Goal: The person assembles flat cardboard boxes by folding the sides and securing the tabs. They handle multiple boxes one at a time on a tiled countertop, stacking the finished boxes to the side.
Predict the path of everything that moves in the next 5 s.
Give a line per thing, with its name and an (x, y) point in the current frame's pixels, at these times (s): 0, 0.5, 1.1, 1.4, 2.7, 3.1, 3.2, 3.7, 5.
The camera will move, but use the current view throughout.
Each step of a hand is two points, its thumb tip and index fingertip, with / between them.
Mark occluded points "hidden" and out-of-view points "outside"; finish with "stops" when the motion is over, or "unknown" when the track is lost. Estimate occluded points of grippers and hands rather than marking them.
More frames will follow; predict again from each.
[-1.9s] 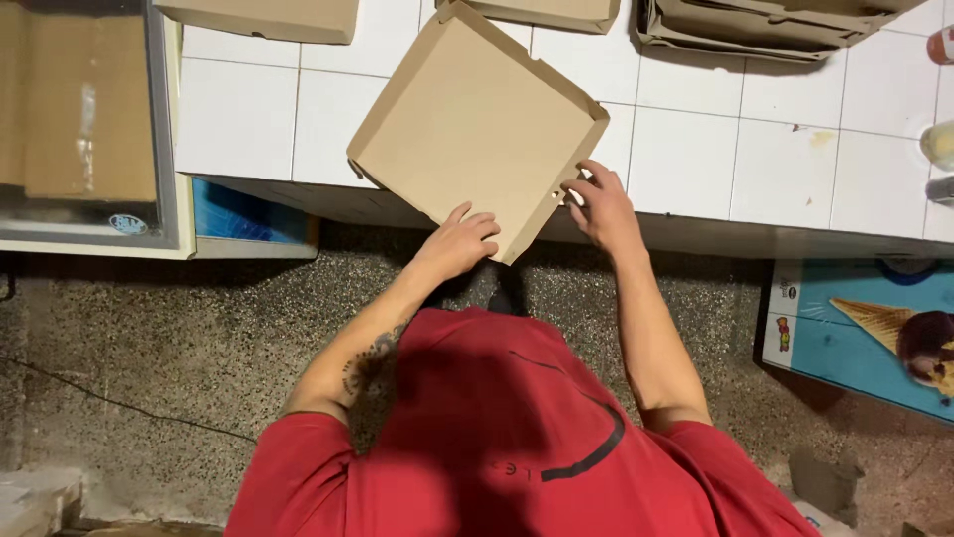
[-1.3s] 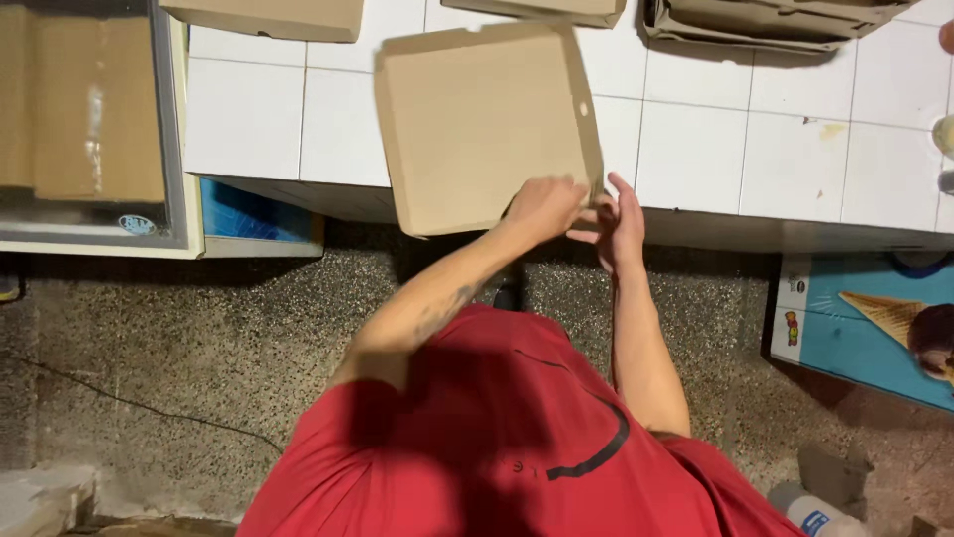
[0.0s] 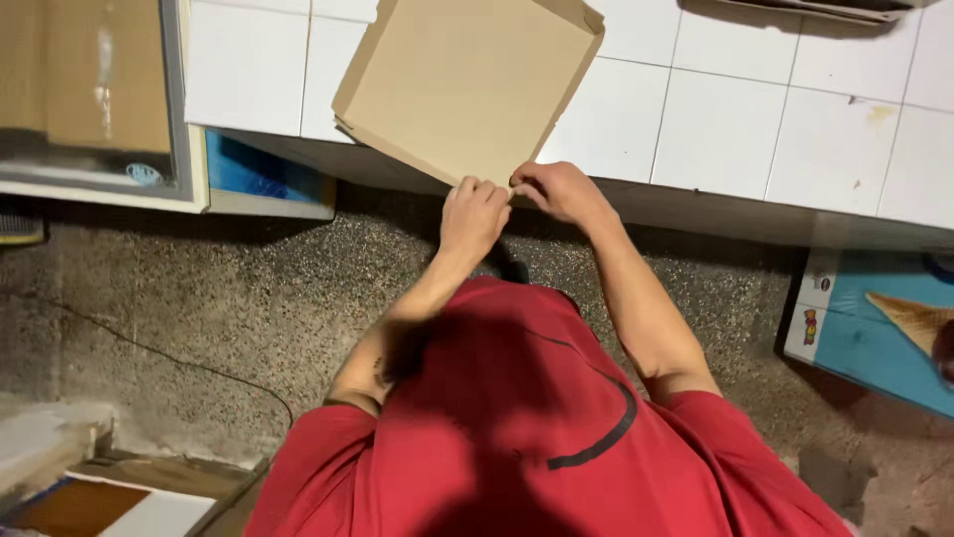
brown cardboard pizza box tray: (468, 72) (455, 83) (448, 73) (450, 72) (525, 99) (515, 93) (513, 92) (509, 87) (510, 75)
left hand: (508, 214)/(500, 205) (486, 203)/(478, 210) (487, 192)/(485, 191) (484, 196)/(483, 188) (588, 188)/(593, 173) (585, 163)/(588, 151) (590, 154)/(592, 138) (610, 132)/(630, 101) (611, 145)/(606, 153)
right hand: (516, 193)/(515, 180) (504, 188)/(504, 186) (492, 175)/(494, 176) (510, 169)/(508, 171) (591, 195)/(584, 166) (578, 203)/(585, 165) (589, 204)/(594, 185) (605, 190)/(604, 187) (605, 179)/(603, 175)

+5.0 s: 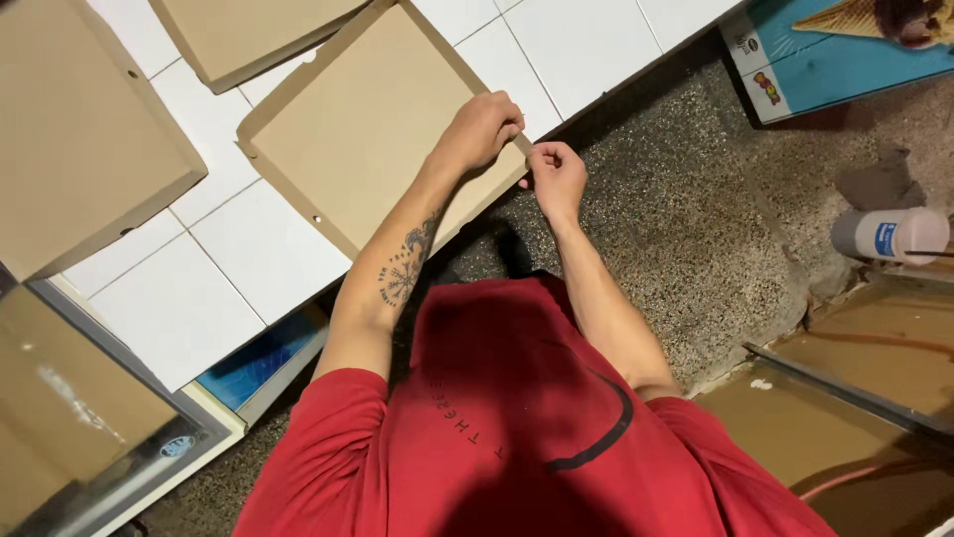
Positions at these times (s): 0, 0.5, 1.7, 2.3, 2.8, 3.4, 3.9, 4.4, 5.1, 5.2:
brown cardboard pizza box tray: (388, 142) (390, 145) (383, 140) (382, 130) (382, 137) (383, 146) (354, 189) (369, 165) stops
left hand: (514, 125)/(515, 134) (503, 141)/(517, 145) (510, 135)/(512, 135) (523, 130)/(521, 129) (485, 148)/(497, 131) (340, 266)/(345, 249) (358, 300)/(358, 298) (387, 302)/(383, 289) (399, 286)/(383, 291) (397, 285)/(382, 290)
right hand: (533, 158)/(529, 156) (545, 165)/(540, 163) (534, 156)/(529, 154) (532, 146)/(528, 148) (530, 144)/(526, 142) (485, 171)/(484, 158) (444, 271)/(431, 266) (429, 264)/(426, 261) (421, 273)/(421, 272) (423, 275)/(420, 273)

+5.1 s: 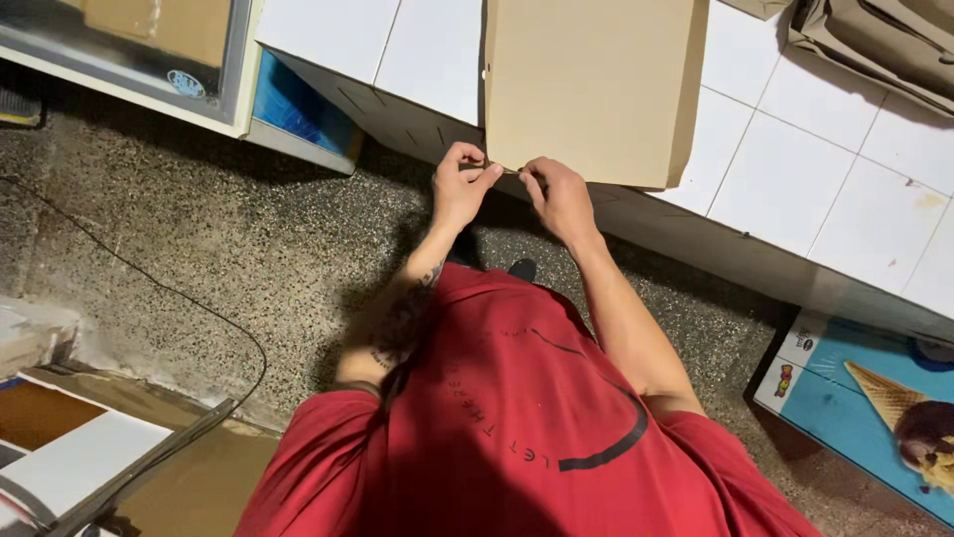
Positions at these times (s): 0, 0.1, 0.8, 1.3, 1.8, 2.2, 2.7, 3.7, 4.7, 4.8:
brown cardboard pizza box tray: (593, 67) (592, 67) (584, 77) (607, 77) (635, 83) (632, 81) (628, 82) (639, 85) (633, 113) (637, 117)
left hand: (497, 167)/(481, 158) (495, 165)/(480, 157) (478, 52)/(476, 23) (519, 164)/(499, 144) (518, 148)/(530, 136) (497, 154)/(500, 147) (493, 156)/(497, 154) (507, 147)/(512, 145) (508, 167)/(502, 135) (514, 166)/(506, 126)
right hand: (525, 176)/(525, 175) (524, 178)/(524, 175) (529, 205)/(535, 188) (664, 168)/(656, 157) (553, 178)/(552, 171) (529, 159)/(531, 160) (535, 152)/(535, 156) (535, 159)/(535, 160) (696, 214)/(709, 194) (708, 215)/(722, 192)

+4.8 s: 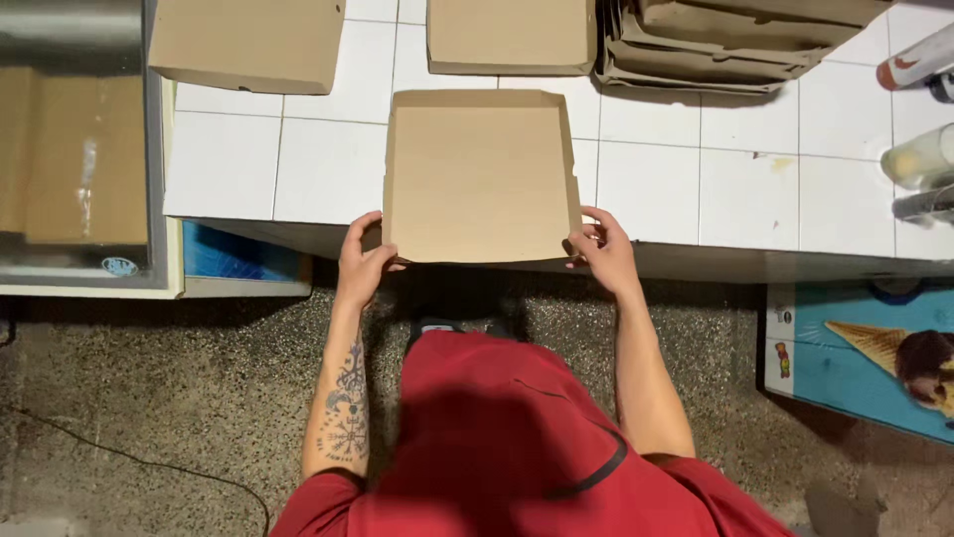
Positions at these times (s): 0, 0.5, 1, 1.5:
brown cardboard pizza box tray: (480, 178) (491, 156) (495, 47) (497, 11)
left hand: (393, 249)/(379, 218) (401, 242)/(387, 195) (381, 21)/outside (410, 80)/(403, 45)
right hand: (573, 236)/(580, 213) (603, 212)/(603, 179) (562, 130)/(582, 87) (531, 82)/(571, 41)

